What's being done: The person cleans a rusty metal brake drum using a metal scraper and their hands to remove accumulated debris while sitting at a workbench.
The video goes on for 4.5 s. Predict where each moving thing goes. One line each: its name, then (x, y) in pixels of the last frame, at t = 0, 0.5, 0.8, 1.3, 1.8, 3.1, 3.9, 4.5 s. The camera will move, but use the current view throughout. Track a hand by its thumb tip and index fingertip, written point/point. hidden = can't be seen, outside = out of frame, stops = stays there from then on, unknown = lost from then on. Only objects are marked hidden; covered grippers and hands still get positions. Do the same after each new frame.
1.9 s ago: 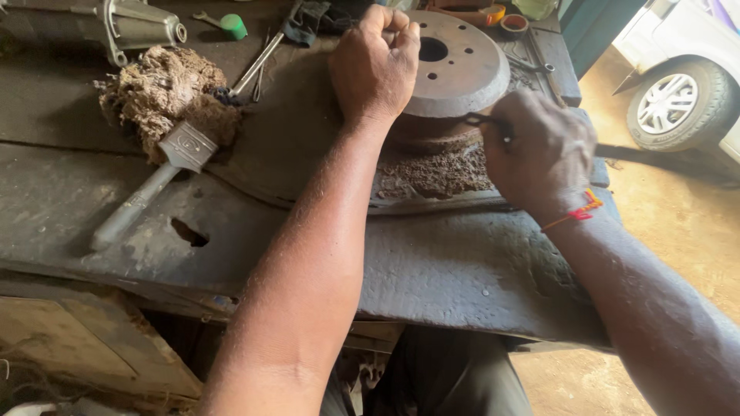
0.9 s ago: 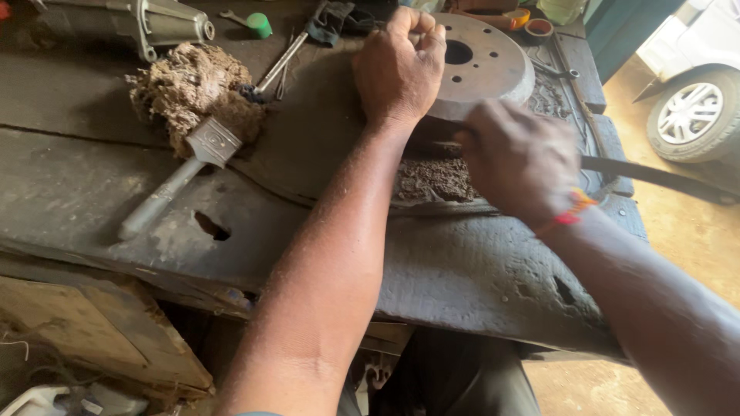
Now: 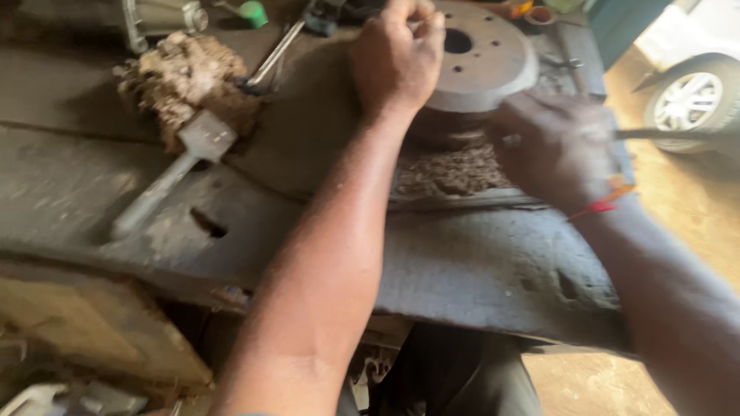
long flat metal scraper blade: (619, 134) (656, 103) (650, 96) (670, 91) (670, 95) (633, 104) (607, 105) (659, 150)
right hand: (487, 114)/(498, 126) (525, 119)/(541, 118) (517, 114)/(530, 116) (528, 105)/(550, 107) (532, 102)/(551, 110) (493, 117)/(511, 125) (468, 125)/(486, 126) (547, 95)/(549, 95)

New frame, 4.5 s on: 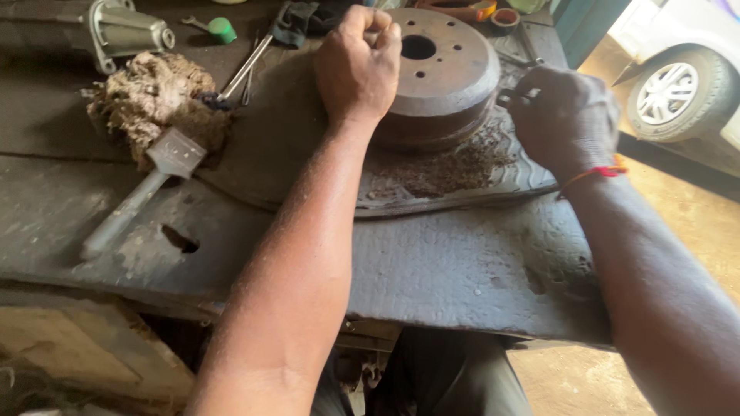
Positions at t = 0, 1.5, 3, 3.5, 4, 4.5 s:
rusty metal brake drum: (427, 79) (427, 79) (414, 82) (411, 85) (419, 78) (411, 86)
long flat metal scraper blade: (622, 143) (597, 156) (623, 165) (616, 154) (614, 175) (631, 155)
left hand: (393, 26)/(383, 28) (392, 24)/(386, 30) (462, 66)/(419, 16) (456, 57)/(408, 2) (431, 8)/outside (312, 7)/outside
right hand: (512, 96)/(514, 96) (461, 139)/(473, 139) (518, 102)/(511, 94) (505, 112)/(503, 118) (479, 136)/(476, 143) (495, 144)/(495, 127)

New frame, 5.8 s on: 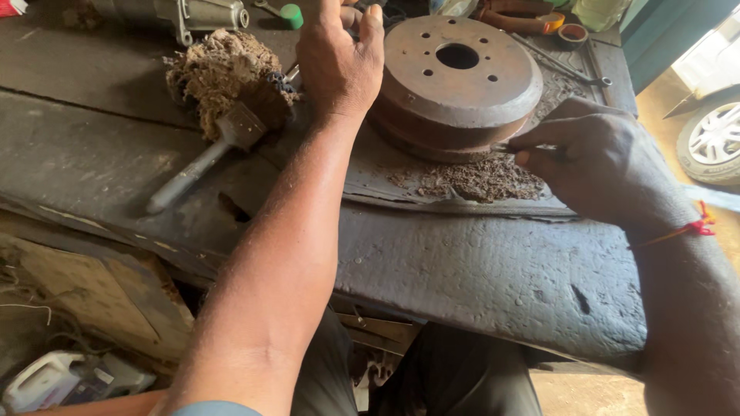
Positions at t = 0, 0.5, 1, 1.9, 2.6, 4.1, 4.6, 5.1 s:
long flat metal scraper blade: (659, 187) (614, 169) (649, 178) (675, 180) (672, 186) (664, 171) (658, 165) (673, 126)
left hand: (375, 9)/(356, 3) (378, 4)/outside (374, 1)/(354, 4) (371, 9)/outside (374, 12)/outside (399, 21)/(380, 11) (396, 20)/(379, 12) (401, 24)/(379, 13)
right hand: (520, 159)/(518, 144) (460, 155)/(461, 150) (488, 154)/(486, 150) (553, 118)/(556, 115) (559, 118)/(551, 112) (547, 110)/(543, 124) (530, 123)/(528, 128) (541, 113)/(545, 115)

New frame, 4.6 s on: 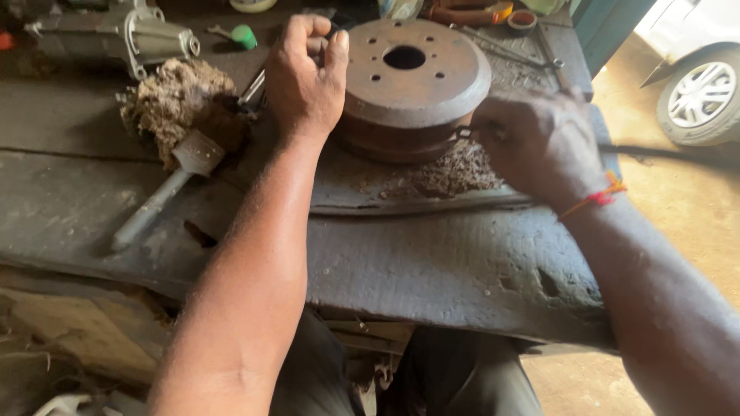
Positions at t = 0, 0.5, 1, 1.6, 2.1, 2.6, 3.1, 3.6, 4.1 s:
long flat metal scraper blade: (607, 148) (614, 109) (582, 110) (588, 107) (593, 109) (591, 103) (584, 112) (599, 113) (620, 128)
right hand: (483, 120)/(482, 125) (491, 109)/(495, 111) (461, 127)/(467, 131) (461, 132)/(475, 129) (473, 127)/(488, 132) (467, 124)/(480, 128) (457, 131)/(471, 128) (478, 123)/(497, 133) (483, 122)/(492, 130)

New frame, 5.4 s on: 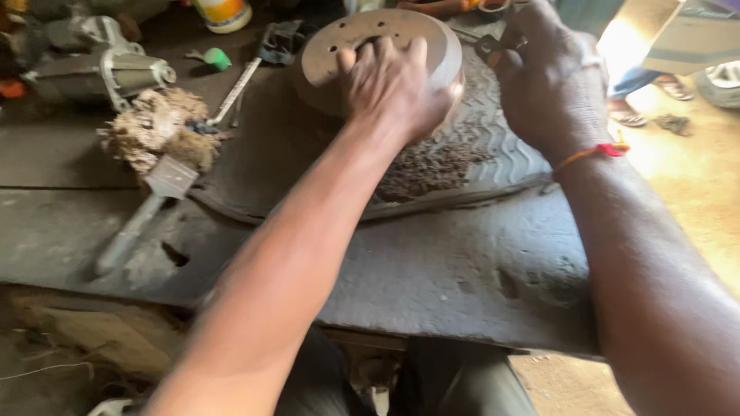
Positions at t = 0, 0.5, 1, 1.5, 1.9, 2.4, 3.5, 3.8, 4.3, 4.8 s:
long flat metal scraper blade: (490, 49) (613, 134) (605, 148) (619, 152) (588, 165) (462, 97) (584, 70) (572, 72) (568, 99) (559, 122)
left hand: (463, 84)/(413, 43) (334, 52)/(301, 32) (300, 46)/(281, 45) (303, 44)/(288, 49) stops
right hand: (500, 56)/(512, 44) (494, 82)/(485, 69) (473, 94)/(471, 90) (487, 95)/(482, 94) (473, 113)/(471, 105) (481, 90)/(475, 95) (461, 104)/(459, 103) (455, 100)/(451, 103) (449, 108)/(445, 108) (433, 113)/(431, 119)

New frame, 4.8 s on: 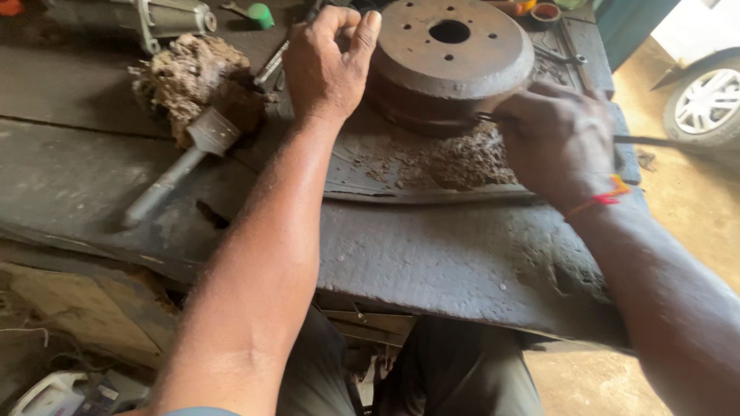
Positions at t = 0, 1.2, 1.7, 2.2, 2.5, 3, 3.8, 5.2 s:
long flat metal scraper blade: (620, 139) (631, 146) (605, 153) (564, 154) (601, 161) (530, 107) (578, 140) (522, 73)
left hand: (378, 16)/(357, 25) (383, 25)/(363, 30) (379, 24)/(363, 36) (381, 25)/(362, 35) (400, 18)/(390, 27) (455, 39)/(452, 42) (364, 24)/(357, 33) (378, 9)/(366, 17)
right hand: (494, 112)/(489, 118) (512, 116)/(510, 119) (479, 122)/(471, 113) (450, 127)/(441, 117) (491, 92)/(491, 75) (474, 101)/(485, 57) (484, 142)/(477, 133) (532, 76)/(544, 59)

